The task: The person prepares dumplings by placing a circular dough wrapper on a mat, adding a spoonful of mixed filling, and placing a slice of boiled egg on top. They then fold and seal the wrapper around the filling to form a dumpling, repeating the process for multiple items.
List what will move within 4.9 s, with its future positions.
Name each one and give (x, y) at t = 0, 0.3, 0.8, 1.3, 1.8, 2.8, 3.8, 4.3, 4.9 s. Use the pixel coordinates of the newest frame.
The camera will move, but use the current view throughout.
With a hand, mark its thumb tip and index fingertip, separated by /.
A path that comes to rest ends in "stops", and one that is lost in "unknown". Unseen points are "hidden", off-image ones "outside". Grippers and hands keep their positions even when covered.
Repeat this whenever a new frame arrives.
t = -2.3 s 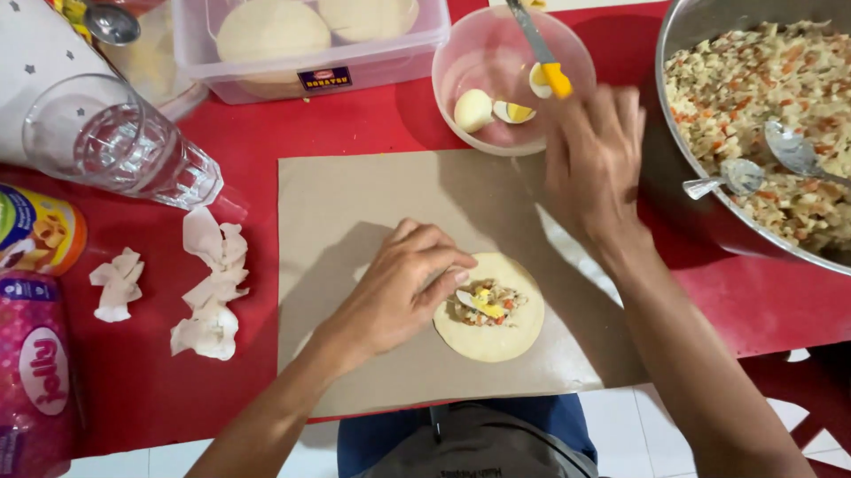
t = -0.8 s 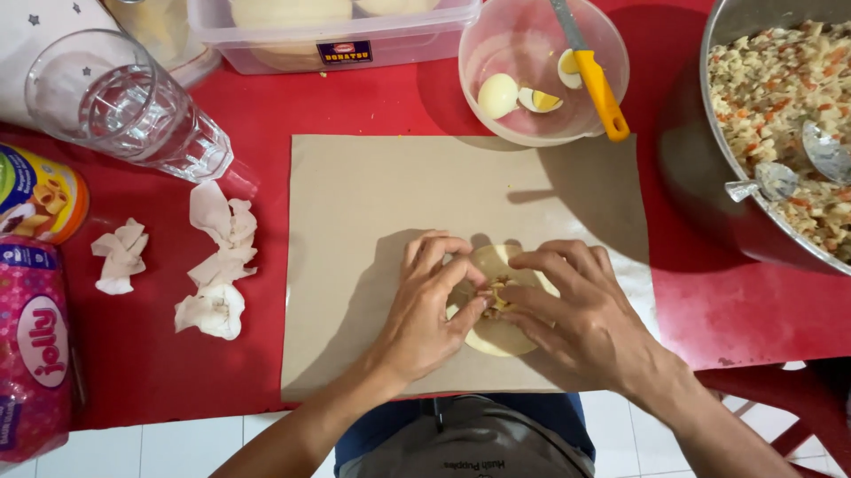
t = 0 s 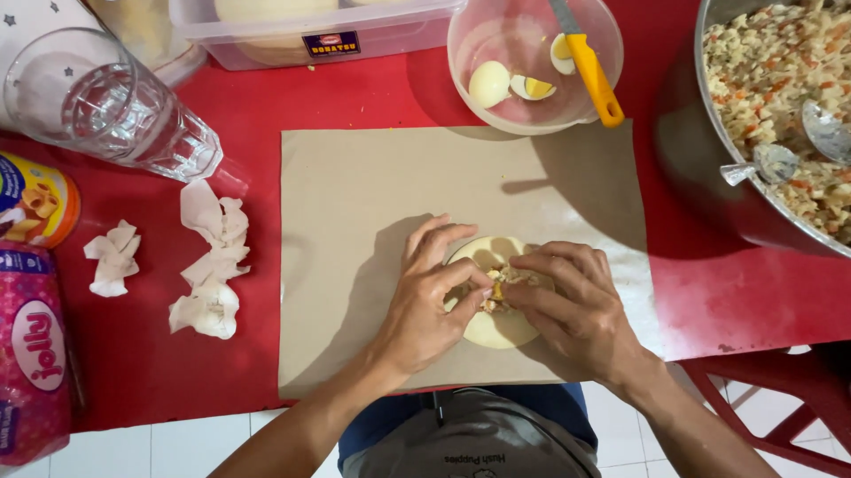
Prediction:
crumpled white tissue: (205, 309) (205, 309) (205, 309) (205, 309) (205, 309) (205, 309) (296, 371) (326, 373) (398, 381)
left hand: (488, 290)/(489, 283) (496, 306)/(490, 279) (500, 313)/(485, 268) (467, 253)/(472, 242) (472, 246)/(484, 237) (336, 288)/(337, 261) (244, 395)/(144, 313) outside/(166, 312) (231, 464)/(259, 274)
right hand: (519, 295)/(508, 298) (531, 300)/(527, 280) (536, 310)/(534, 283) (538, 303)/(524, 248) (508, 260)/(510, 252) (554, 305)/(558, 284) (312, 368)/(281, 340) (349, 368)/(320, 334) (415, 354)/(391, 343)

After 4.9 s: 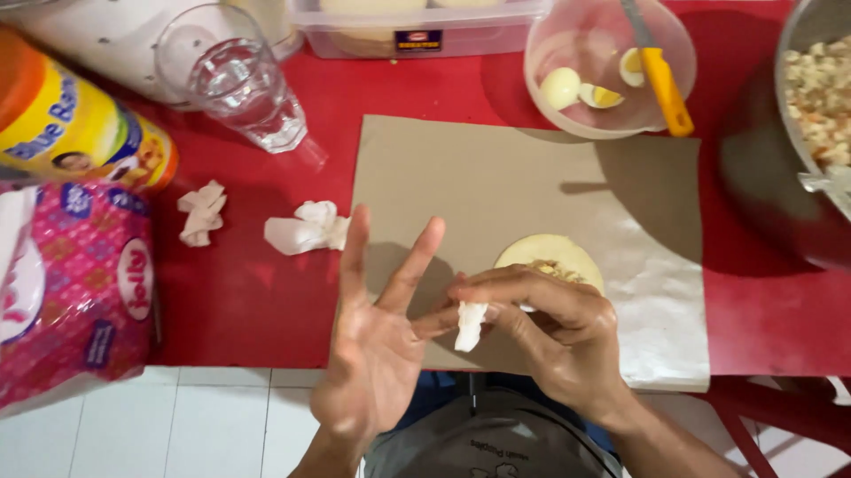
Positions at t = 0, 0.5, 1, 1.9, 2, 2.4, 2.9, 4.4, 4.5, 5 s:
round dough wrapper with filling: (549, 272) (549, 272) (546, 286) (547, 283) (545, 283) (547, 281) (552, 273) (561, 277) (561, 277) (569, 285)
crumpled white tissue: (469, 324) (715, 244) (769, 262) stops
left hand: (347, 351)/(354, 217) (493, 257)/(501, 236) (535, 240)/(544, 230) (551, 243)/(549, 246) (552, 244)/(550, 248) (558, 255)/(556, 240) (544, 281)/(567, 236) (552, 288)/(569, 229) (550, 288)/(568, 229) (550, 280)/(579, 239)
right hand: (485, 304)/(461, 294) (721, 248)/(723, 227) (566, 253)/(563, 240) (547, 344)/(532, 325) (549, 351)/(523, 330) (546, 351)/(527, 338) (562, 327)/(547, 309) (566, 269)/(571, 268) stops

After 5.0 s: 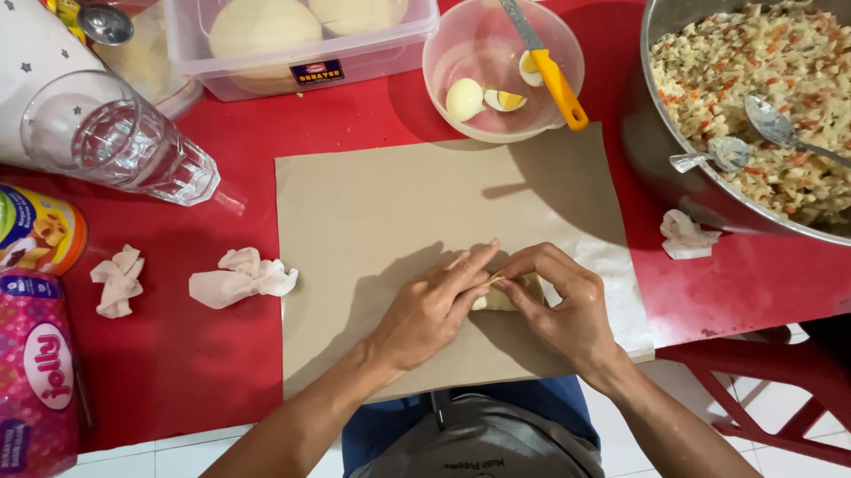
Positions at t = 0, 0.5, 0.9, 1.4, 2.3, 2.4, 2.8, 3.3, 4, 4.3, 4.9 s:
round dough wrapper with filling: (496, 293) (494, 298) (494, 299) (491, 299) (488, 298) (489, 298) (490, 298) (493, 300) (506, 298) (510, 302) (511, 305)
left hand: (485, 289)/(503, 245) (483, 297)/(491, 280) (477, 295)/(491, 284) (469, 303)/(484, 284) (458, 286)/(470, 282) (461, 288)/(474, 286) (465, 291)/(476, 285) (471, 298)/(481, 292) (492, 299)/(503, 291) (503, 299)/(517, 292) (507, 306)/(517, 302)
right hand: (497, 281)/(500, 277) (496, 289)/(494, 283) (498, 304)/(494, 285) (505, 293)/(502, 289) (503, 293)/(499, 287) (503, 293)/(499, 287) (503, 293)/(500, 289) (506, 292)/(503, 289) (516, 309)/(517, 283) (513, 311)/(517, 288) (517, 310)/(515, 306)

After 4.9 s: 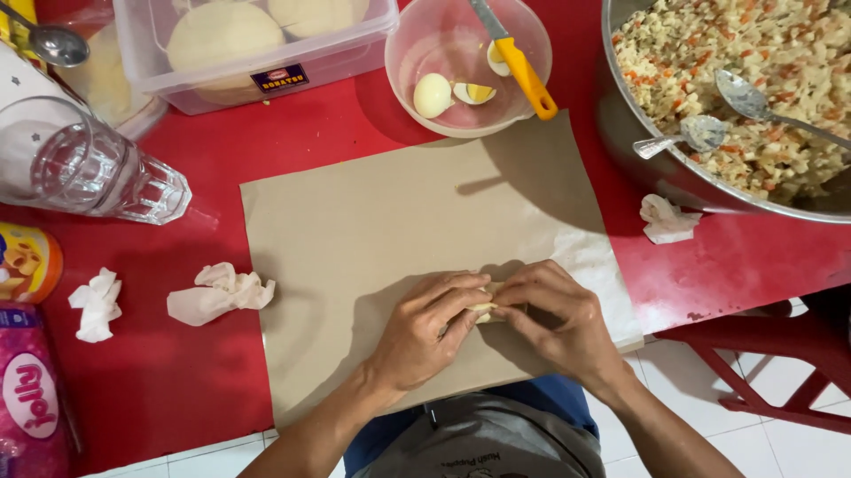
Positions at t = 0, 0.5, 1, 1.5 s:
left hand: (484, 305)/(493, 300) (485, 303)/(492, 298) (489, 299)/(498, 296) (465, 305)/(466, 300)

